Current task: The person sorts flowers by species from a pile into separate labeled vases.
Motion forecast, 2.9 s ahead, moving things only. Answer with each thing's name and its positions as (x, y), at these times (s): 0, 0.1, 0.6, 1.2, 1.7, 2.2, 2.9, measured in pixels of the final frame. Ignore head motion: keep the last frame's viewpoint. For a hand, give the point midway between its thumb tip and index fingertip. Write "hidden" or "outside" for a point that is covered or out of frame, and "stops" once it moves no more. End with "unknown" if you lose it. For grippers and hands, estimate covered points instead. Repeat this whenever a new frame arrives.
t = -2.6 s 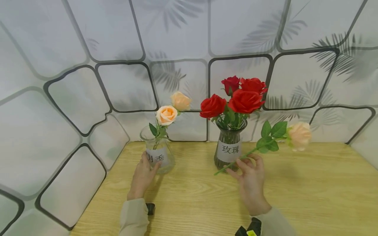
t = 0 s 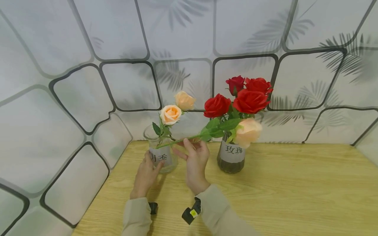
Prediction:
peach rose with leafy stem: (217, 132) (217, 129) (208, 119) (182, 107) (176, 115) (182, 118) (174, 120)
right hand: (186, 138) (185, 135) (178, 126) (167, 128) (165, 132) (178, 124) (176, 130)

